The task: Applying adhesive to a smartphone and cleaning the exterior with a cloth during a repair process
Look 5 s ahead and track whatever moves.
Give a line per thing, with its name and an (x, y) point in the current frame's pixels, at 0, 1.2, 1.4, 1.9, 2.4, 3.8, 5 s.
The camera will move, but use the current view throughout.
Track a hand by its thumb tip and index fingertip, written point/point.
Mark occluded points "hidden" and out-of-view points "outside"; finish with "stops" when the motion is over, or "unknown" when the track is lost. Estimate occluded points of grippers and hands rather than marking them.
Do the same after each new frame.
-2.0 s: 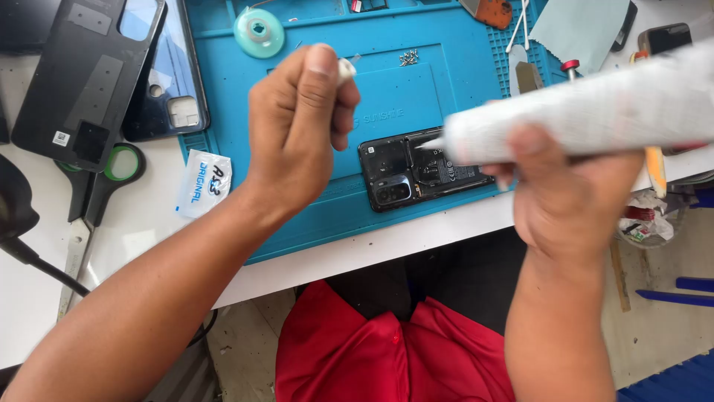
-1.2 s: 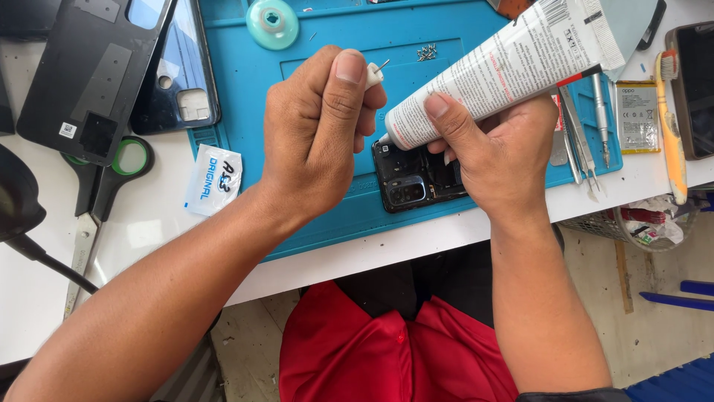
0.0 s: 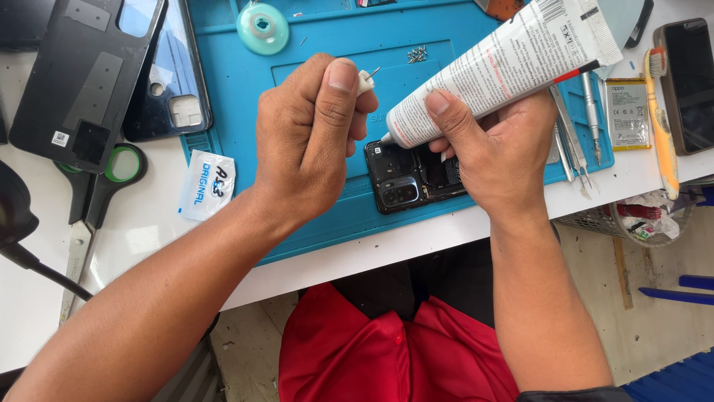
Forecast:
white glue tube: (504, 69) (560, 73) (568, 71) (579, 72) (586, 72) (629, 76) (655, 94)
left hand: (341, 70)/(369, 112) (346, 77)/(369, 114) (346, 78)/(369, 114) (347, 79)/(369, 116) stops
right hand: (430, 88)/(446, 106) (487, 83)/(497, 101) (495, 82)/(505, 99) (508, 80)/(519, 95) (514, 82)/(523, 97) (562, 75)/(574, 88) (594, 91)/(625, 81)

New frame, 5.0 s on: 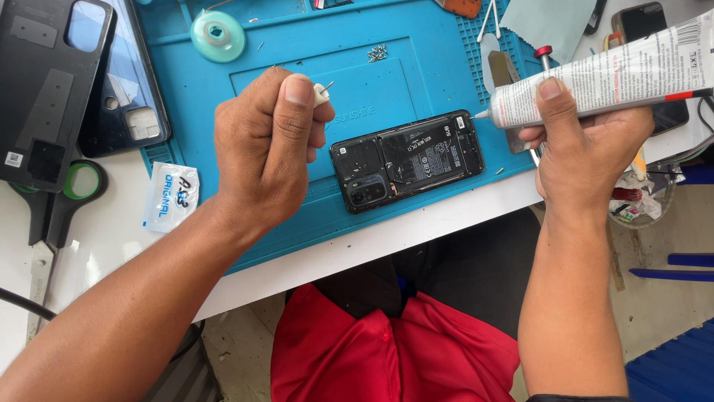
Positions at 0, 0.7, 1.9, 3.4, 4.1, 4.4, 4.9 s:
white glue tube: (608, 78) (617, 105) (616, 148) (444, 90) (447, 103) (449, 108) (451, 118)
right hand: (550, 79)/(581, 67) (558, 104)/(598, 85) (572, 143)/(596, 129) (381, 108)/(398, 122) (384, 120)/(401, 137) (386, 127)/(402, 142) (389, 137)/(404, 151)

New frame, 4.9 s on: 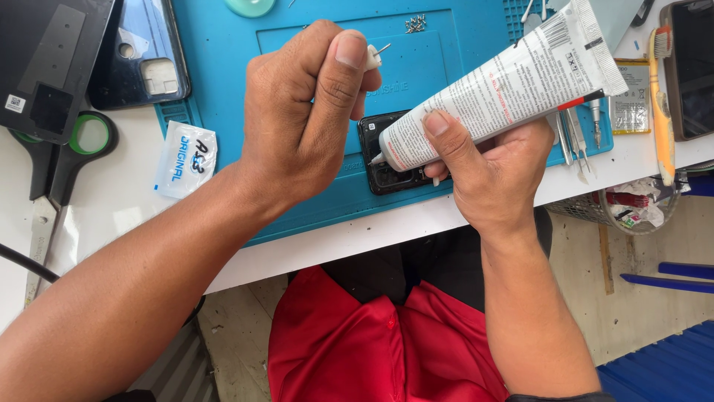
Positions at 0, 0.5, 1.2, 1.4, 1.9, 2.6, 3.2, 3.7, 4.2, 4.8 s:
white glue tube: (502, 95) (506, 104) (510, 122) (515, 125) (534, 128) (564, 127) (587, 130) (602, 132) (616, 134) (630, 135)
white pin cap of glue tube: (371, 57) (373, 58) (375, 56) (369, 48) (319, 8) (321, 5) (321, 6) (319, 7) (316, 5) (312, 4)
left hand: (353, 45)/(374, 82) (353, 47)/(374, 83) (354, 44)/(373, 82) (347, 37)/(371, 78) outside/(329, 41) outside/(328, 41) outside/(326, 41) outside/(325, 40) outside/(321, 39) outside/(318, 37)
right hand: (432, 111)/(442, 128) (434, 122)/(441, 134) (440, 141)/(445, 153) (445, 141)/(450, 155) (460, 141)/(466, 153) (493, 137)/(496, 149) (515, 136)/(518, 150) (531, 137)/(535, 148) (543, 137)/(547, 149) (563, 135)/(568, 146)

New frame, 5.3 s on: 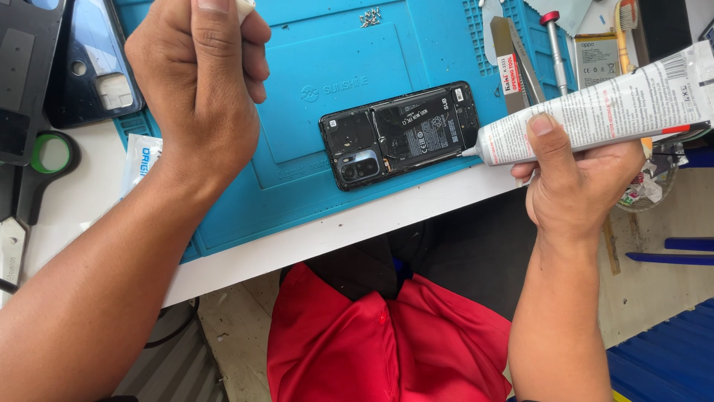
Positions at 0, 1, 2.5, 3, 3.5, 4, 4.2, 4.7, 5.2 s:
white glue tube: (600, 113) (616, 118) (489, 154) (489, 155) (520, 167) (524, 170) (523, 171) (516, 171) (510, 157)
white pin cap of glue tube: (244, 8) (248, 10) (397, 162) (396, 162) (396, 158) (405, 163) (403, 167) (412, 177) (411, 193)
left hand: outside/(259, 41) outside/(263, 42) (386, 155)/(381, 173) (389, 154)/(375, 175) (389, 150)/(368, 173) (392, 147)/(370, 179) (401, 181)/(414, 157) (393, 178)/(409, 170) (414, 207)/(385, 218)
right hand: (540, 116)/(556, 116) (569, 113)/(602, 94) (506, 153)/(490, 139) (504, 153)/(488, 140) (507, 168)/(505, 149) (502, 172)/(506, 151) (501, 173)/(505, 153) (511, 179)/(497, 155) (522, 178)/(484, 163)

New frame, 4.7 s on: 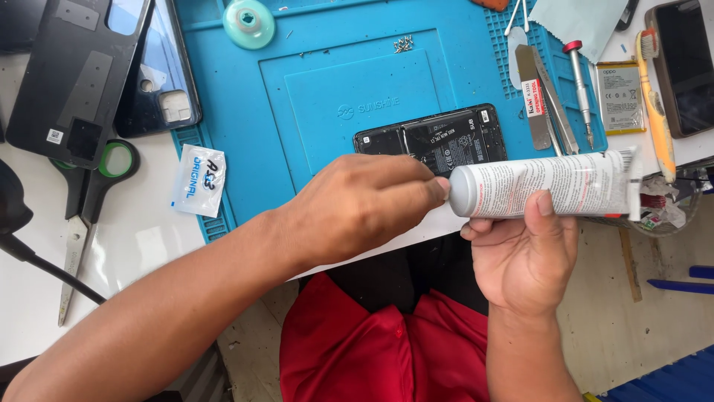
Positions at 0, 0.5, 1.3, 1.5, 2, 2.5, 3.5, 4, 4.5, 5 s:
white glue tube: (543, 188) (540, 174) outside hidden hidden hidden hidden hidden hidden hidden
white pin cap of glue tube: (445, 190) (450, 204) hidden hidden hidden hidden hidden hidden hidden hidden
black smartphone with exposed battery: (431, 143) (431, 143) (431, 143) (431, 143) (431, 143) (431, 143) (435, 134) (434, 125) (437, 123) (425, 125)
left hand: (426, 190)/(443, 184) (453, 217)/(424, 227) outside/(363, 9) unknown
right hand: (539, 195)/(524, 172) (549, 195)/(511, 179) (548, 234)/(514, 209) (546, 243)/(515, 217) (532, 236)/(507, 211) (523, 239)/(498, 216) (433, 287)/(423, 228) (435, 283)/(426, 236) (435, 289)/(426, 244) (432, 291)/(425, 246)

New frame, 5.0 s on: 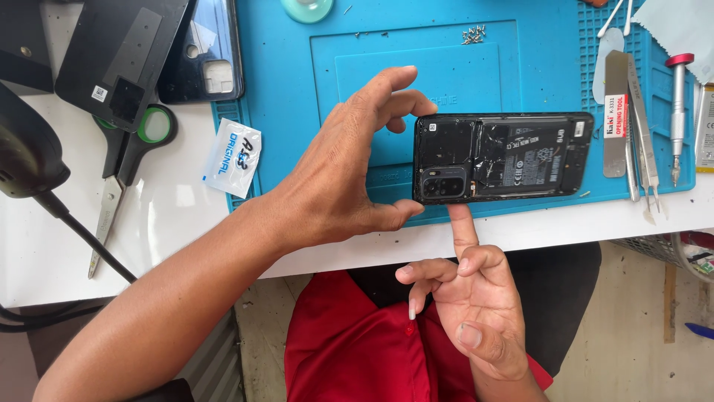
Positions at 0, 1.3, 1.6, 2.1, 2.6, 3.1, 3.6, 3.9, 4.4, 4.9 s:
black smartphone with exposed battery: (502, 157) (497, 160) (496, 160) (497, 161) (499, 161) (521, 146) (544, 152) (549, 153) (519, 152) (497, 156)
right hand: (463, 328)/(462, 274) (445, 275)/(484, 229) (430, 279)/(474, 231) (472, 285)/(530, 243) (541, 317)/(530, 248) (540, 319)/(534, 240) (539, 339)/(539, 257) (540, 346)/(537, 261) (548, 323)/(539, 243) (546, 327)/(549, 247)

